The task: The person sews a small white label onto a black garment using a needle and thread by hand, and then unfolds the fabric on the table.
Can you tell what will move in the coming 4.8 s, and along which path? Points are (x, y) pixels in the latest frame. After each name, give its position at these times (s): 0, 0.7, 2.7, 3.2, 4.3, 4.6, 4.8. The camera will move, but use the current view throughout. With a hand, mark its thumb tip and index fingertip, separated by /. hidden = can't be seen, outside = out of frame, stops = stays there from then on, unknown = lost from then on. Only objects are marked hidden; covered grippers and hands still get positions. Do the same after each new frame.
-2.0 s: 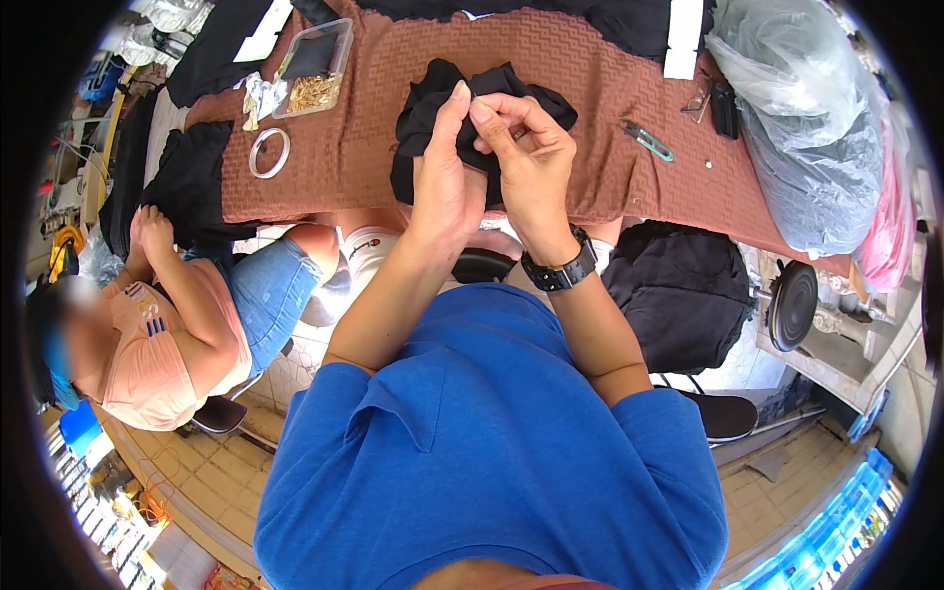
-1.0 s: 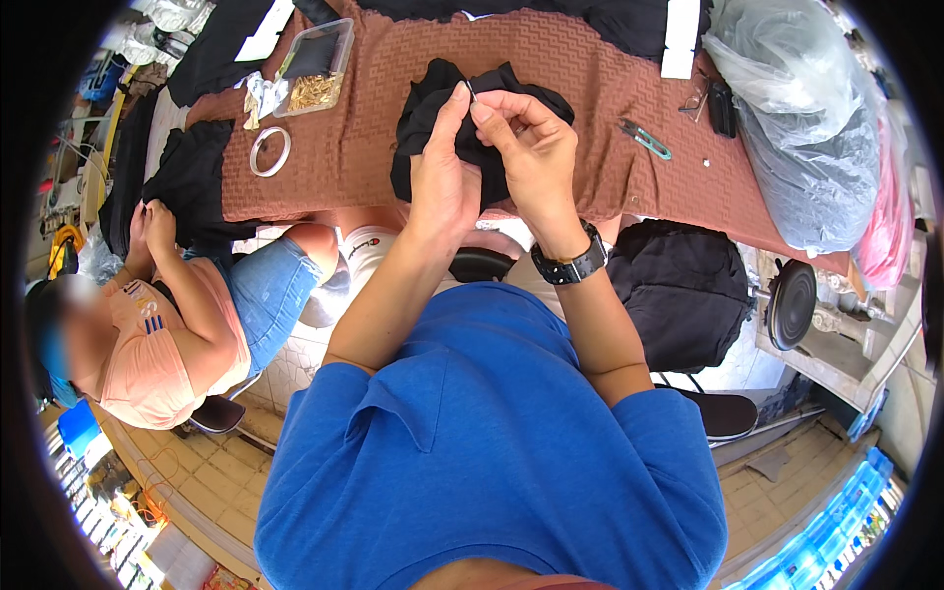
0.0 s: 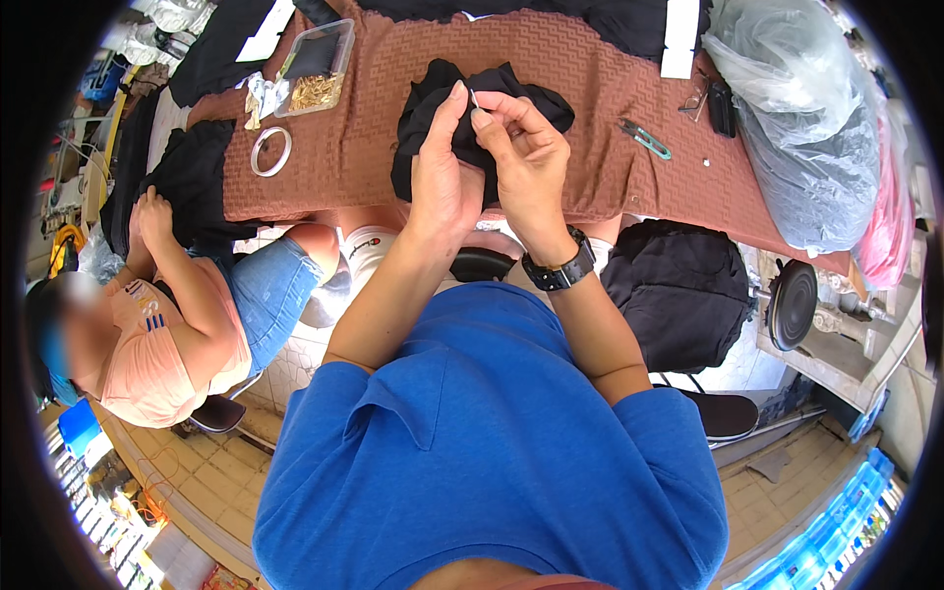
left hand: (447, 92)/(474, 91) (448, 92)/(483, 100) (450, 94)/(477, 97) (449, 94)/(475, 95) (432, 112)/(475, 97) stops
right hand: (477, 117)/(474, 96) (475, 117)/(475, 97) (479, 117)/(478, 100) (476, 119)/(474, 101) (484, 122)/(493, 111) stops

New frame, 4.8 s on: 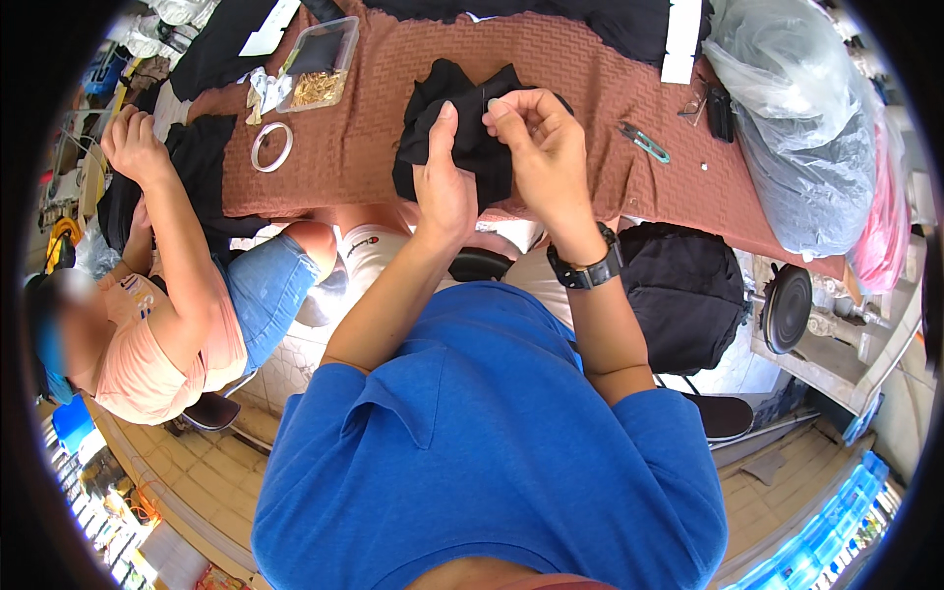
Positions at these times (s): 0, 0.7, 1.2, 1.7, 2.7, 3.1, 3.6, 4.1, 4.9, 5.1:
sewing needle with thread: (485, 103) (499, 99) (504, 108) (492, 97) (471, 85) (475, 94) hidden hidden hidden hidden
left hand: (439, 109)/(468, 95) (498, 120)/(497, 112) (499, 122)/(499, 118) (483, 104)/(486, 105) (464, 97)/(470, 93) (474, 108)/(475, 105) (467, 111)/(466, 112) (477, 134)/(472, 128) (449, 122)/(452, 119) (415, 141)/(421, 145)
right hand: (492, 109)/(492, 112) (509, 86)/(510, 82) (506, 84)/(509, 84) (491, 131)/(497, 129) (484, 107)/(483, 92) (478, 78)/(483, 75) (467, 101)/(467, 93) outside outside (586, 97)/(608, 78)

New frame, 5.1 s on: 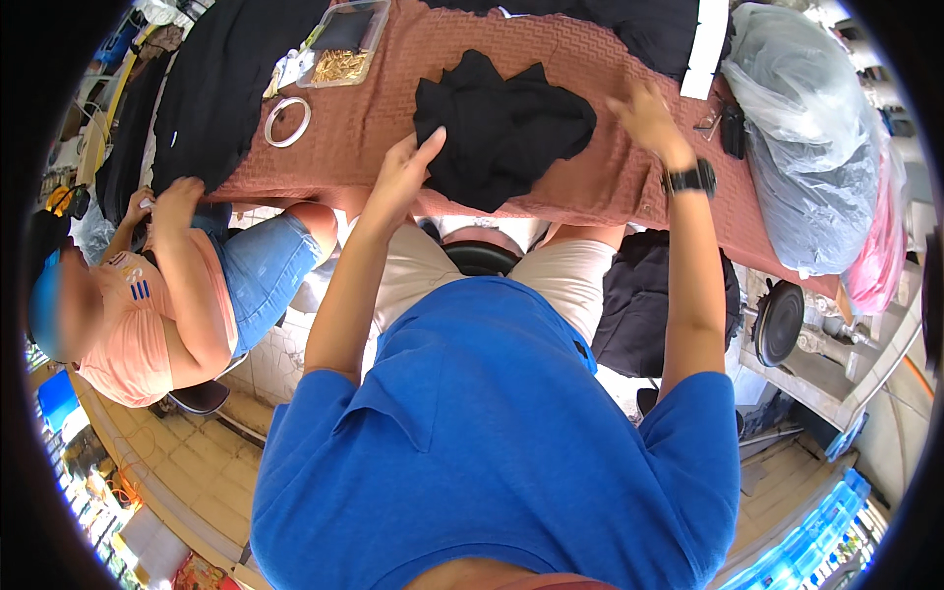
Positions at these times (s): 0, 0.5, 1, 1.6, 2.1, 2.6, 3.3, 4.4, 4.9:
black garment: (499, 127) (519, 115) stops
teal thread snips: (666, 152) (659, 148) (565, 146) (483, 153) (489, 153) (489, 156) (490, 170) (488, 157) (658, 143)
left hand: (441, 128)/(443, 133) (502, 114)/(485, 112) (473, 112)/(468, 117) (463, 118)/(467, 125) (466, 122)/(472, 127) (469, 124)/(475, 126) (465, 121)/(472, 127) (471, 122)/(472, 129) (455, 118)/(456, 122)
right hand: (608, 101)/(630, 85) (655, 154)/(669, 141) (545, 157)/(548, 139) (485, 138)/(466, 167) (488, 138)/(471, 162) (488, 135)/(472, 158) (493, 146)/(466, 172) (490, 127)/(477, 157) (653, 138)/(662, 134)

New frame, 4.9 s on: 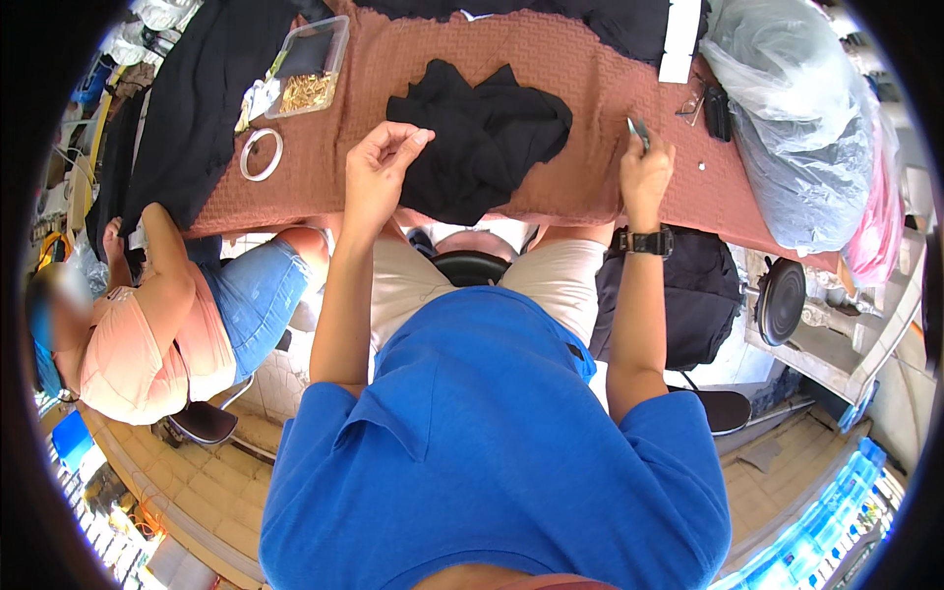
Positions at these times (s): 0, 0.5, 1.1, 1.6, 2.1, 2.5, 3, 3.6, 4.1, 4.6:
sewing needle with thread: hidden (466, 126) (570, 108) (526, 116) (481, 127) (446, 137) (454, 133) (441, 162) hidden hidden
teal thread snips: (639, 136) (653, 155) stops
left hand: (424, 135)/(426, 138) (406, 120)/(413, 125) (232, 263)/(249, 247) (427, 157)/(442, 109) (433, 181)/(454, 117) (438, 151)/(438, 141) (433, 148)/(429, 138) (439, 152)/(433, 150) (462, 158)/(458, 158) (479, 148)/(477, 133)
right hand: (633, 131)/(643, 125) (484, 134)/(473, 145) (583, 106)/(585, 111) (477, 156)/(486, 147) (451, 159)/(444, 147) (455, 152)/(449, 141) (462, 148)/(457, 138) (453, 173)/(452, 166) (477, 160)/(477, 154) (482, 152)/(484, 146)

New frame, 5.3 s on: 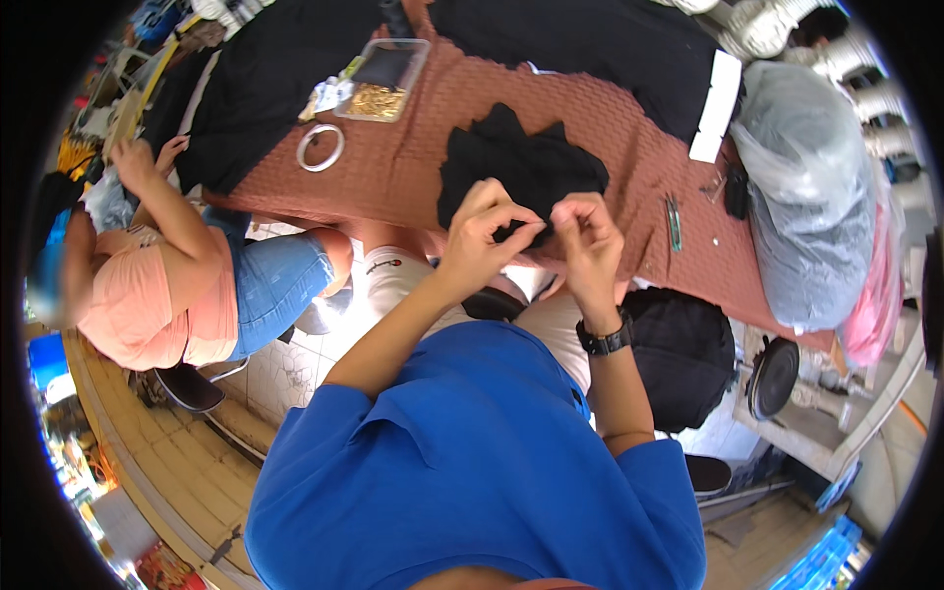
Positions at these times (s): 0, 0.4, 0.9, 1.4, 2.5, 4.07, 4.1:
left hand: (537, 229)/(531, 220) (487, 237)/(483, 233) (513, 278)/(513, 257) (460, 229)/(463, 218) (459, 161)/(453, 156) (354, 127)/(364, 128) (339, 121)/(350, 121)
right hand: (559, 213)/(556, 210) (733, 212)/(729, 211) (681, 178)/(680, 174) (661, 171)/(658, 166) (554, 216)/(558, 204) (660, 199)/(648, 200) (676, 194)/(658, 192)

